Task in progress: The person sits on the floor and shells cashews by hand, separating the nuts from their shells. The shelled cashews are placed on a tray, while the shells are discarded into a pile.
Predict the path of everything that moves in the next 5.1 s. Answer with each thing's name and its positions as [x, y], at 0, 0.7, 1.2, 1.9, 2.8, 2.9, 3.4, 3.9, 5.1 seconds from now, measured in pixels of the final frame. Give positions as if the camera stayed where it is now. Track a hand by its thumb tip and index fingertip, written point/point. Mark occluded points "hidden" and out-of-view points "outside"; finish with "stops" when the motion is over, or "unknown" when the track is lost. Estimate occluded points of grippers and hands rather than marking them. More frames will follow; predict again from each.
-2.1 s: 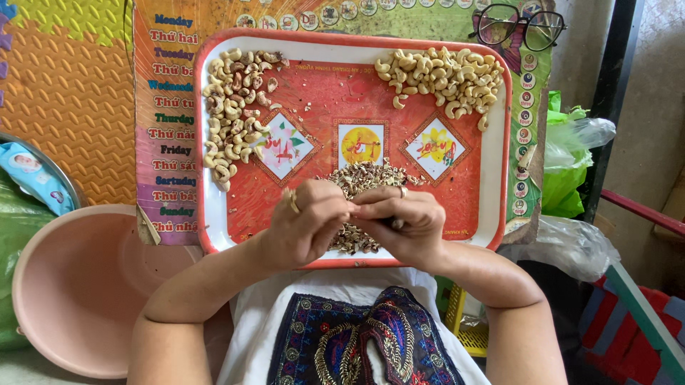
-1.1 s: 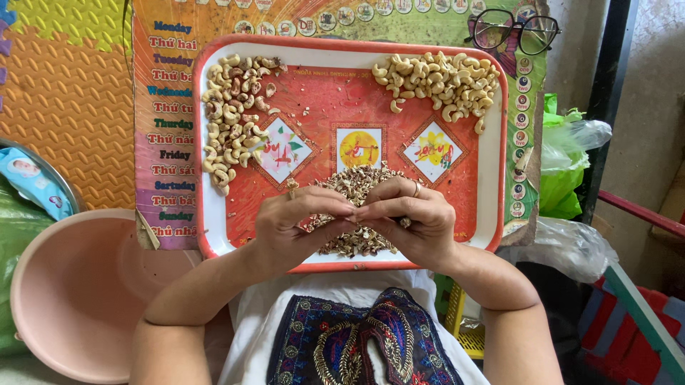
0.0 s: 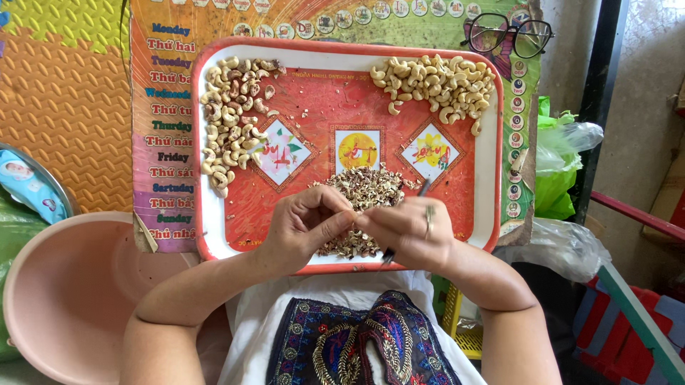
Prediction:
small dark metal peeling knife: [407, 219] hidden hidden hidden hidden hidden [358, 205] hidden [380, 223]
pale cashew nut: [356, 216] [344, 192] stops
left hand: [352, 215]/[349, 223] [336, 205]/[341, 194] [339, 211]/[337, 199] [343, 203]/[343, 191] [339, 206]/[342, 197] [341, 207]/[344, 198] [339, 207]/[340, 194] [340, 211]/[338, 199] [334, 202]/[337, 200]
right hand: [371, 223]/[360, 222] [362, 210]/[349, 186] [362, 208]/[345, 190] [364, 199]/[349, 184] [366, 208]/[348, 192] [370, 205]/[349, 188] [366, 209]/[348, 186] [372, 203]/[348, 186] [370, 207]/[352, 195]

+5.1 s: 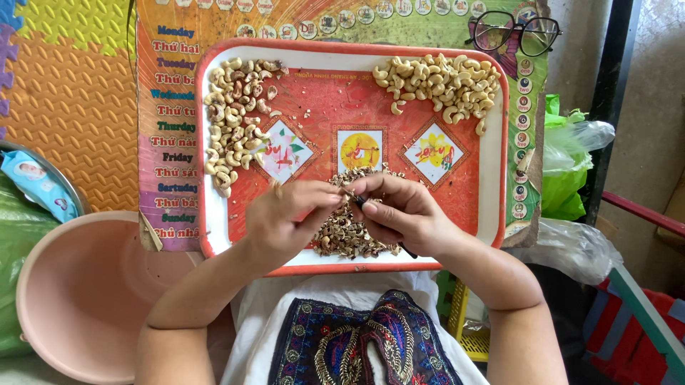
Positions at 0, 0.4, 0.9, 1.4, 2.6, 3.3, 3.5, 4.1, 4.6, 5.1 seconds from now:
small dark metal peeling knife: [381, 222] [366, 211] hidden hidden hidden hidden hidden hidden hidden hidden
pale cashew nut: [347, 192] [337, 196] [342, 200] [340, 198] [339, 206] [341, 214] [346, 213] [334, 192] stops
left hand: [334, 202]/[337, 199] [327, 199]/[335, 185] [333, 200]/[337, 192] [332, 195]/[340, 190] [337, 211]/[337, 196] [343, 221]/[341, 207] [343, 221]/[344, 204] [329, 197]/[333, 180] [332, 191]/[337, 183] [332, 193]/[339, 185]
right hand: [371, 207]/[353, 194] [372, 211]/[357, 187] [362, 217]/[342, 200] [362, 211]/[342, 199] [365, 221]/[344, 201] [364, 217]/[342, 211] [373, 205]/[351, 198] [365, 211]/[344, 196] [362, 206]/[339, 194] [367, 205]/[341, 195]

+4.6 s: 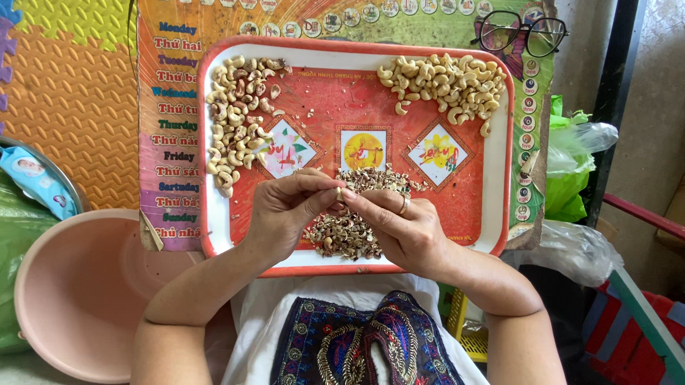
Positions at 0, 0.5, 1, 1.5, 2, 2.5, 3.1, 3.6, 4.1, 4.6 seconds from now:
small dark metal peeling knife: hidden hidden hidden hidden [370, 202] [374, 209] [360, 217] [356, 217] [389, 195] [471, 185]
pale cashew nut: [339, 195] [341, 192] [343, 194] [346, 194] [348, 195] [345, 199] [340, 210] [337, 210] [334, 200] hidden
left hand: [335, 193]/[340, 185] [334, 194]/[342, 186] [333, 194]/[342, 186] [341, 203]/[346, 185] [339, 204]/[347, 188] [335, 210]/[338, 192] [332, 217]/[338, 213] [333, 226]/[336, 223] [329, 211]/[331, 197] [405, 69]/[403, 72]
right hand: [366, 209]/[343, 197] [370, 208]/[344, 198] [373, 206]/[347, 196] [367, 202]/[344, 189] [377, 207]/[354, 188] [382, 213]/[358, 192] [365, 216]/[344, 202] [362, 216]/[340, 202] [396, 202]/[374, 182] [486, 173]/[476, 139]

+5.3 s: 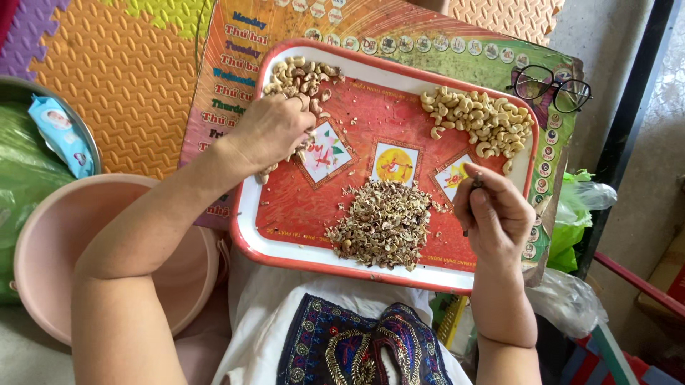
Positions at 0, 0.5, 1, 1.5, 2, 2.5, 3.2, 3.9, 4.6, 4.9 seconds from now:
small dark metal peeling knife: [472, 199] [413, 228] hidden hidden hidden hidden [416, 223] hidden hidden hidden
cashew nut with bits of brown skin: hidden [376, 209] [385, 230] [386, 229] [389, 221] [389, 218] [385, 208] [373, 204] [378, 205] [383, 217]
left hand: [308, 134]/[305, 131] [374, 223]/[384, 199] [381, 247]/[394, 214] [383, 246]/[391, 215] [386, 230]/[394, 205] [387, 230]/[396, 206] [378, 209]/[386, 192] [361, 208]/[370, 195] [368, 210]/[379, 193] [377, 225]/[386, 201]
right hand: [477, 196]/[469, 170] [416, 234]/[407, 211] [416, 242]/[399, 229] [417, 243]/[398, 230] [418, 234]/[405, 216] [422, 233]/[403, 213] [420, 226]/[410, 199] [417, 215]/[399, 197] [413, 222]/[404, 196] [416, 230]/[406, 198]

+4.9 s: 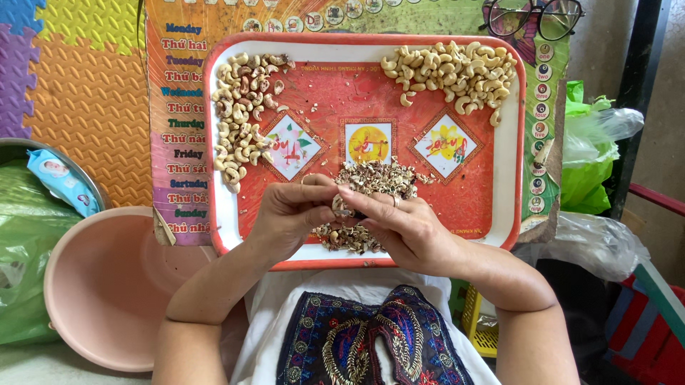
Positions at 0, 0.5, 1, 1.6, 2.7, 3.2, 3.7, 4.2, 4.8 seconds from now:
small dark metal peeling knife: hidden hidden hidden [356, 211] hidden [358, 210] hidden hidden [369, 181]
cashew nut with bits of brown skin: [341, 205] [339, 204] [343, 196] [335, 196] [339, 189] [331, 193] [329, 192] [322, 166] [321, 165]
left hand: [336, 215]/[341, 188] [335, 215]/[338, 192] [334, 204]/[339, 185] [332, 205]/[333, 181] [332, 199]/[335, 184] [332, 201]/[328, 184] [329, 198]/[326, 185] [318, 177]/[317, 160] [318, 182]/[319, 152]
right hand: [365, 216]/[339, 187] [371, 213]/[340, 196] [375, 200]/[347, 176] [365, 213]/[343, 192] [375, 204]/[343, 187] [358, 211]/[334, 183] [367, 210]/[333, 194] [375, 195]/[348, 172] [381, 188]/[363, 156]

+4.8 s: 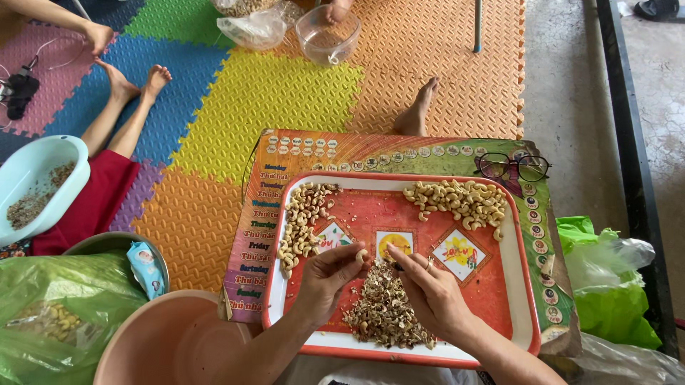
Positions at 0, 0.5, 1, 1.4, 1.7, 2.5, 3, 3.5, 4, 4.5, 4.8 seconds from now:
cashew nut with bits of brown skin: [362, 256] [364, 258] [372, 269] [382, 277] [384, 277] [369, 287] [371, 291] [373, 295] [374, 287] [369, 286] [369, 286]
left hand: [359, 268]/[361, 246] [365, 271]/[365, 247] [371, 278]/[378, 260] [379, 282]/[388, 271] [378, 281]/[389, 270] [371, 305]/[371, 278] [370, 307]/[369, 285] [372, 307]/[366, 272] [371, 301]/[363, 268] [374, 298]/[366, 279] [374, 299]/[366, 274]
right hand: [405, 274]/[392, 247] [393, 279]/[396, 274] [400, 275]/[391, 249] [394, 281]/[383, 255] [396, 281]/[383, 254] [398, 298]/[378, 283] [401, 301]/[377, 287] [399, 297]/[377, 282] [397, 293]/[377, 276] [401, 290]/[382, 278] [396, 292]/[376, 280]

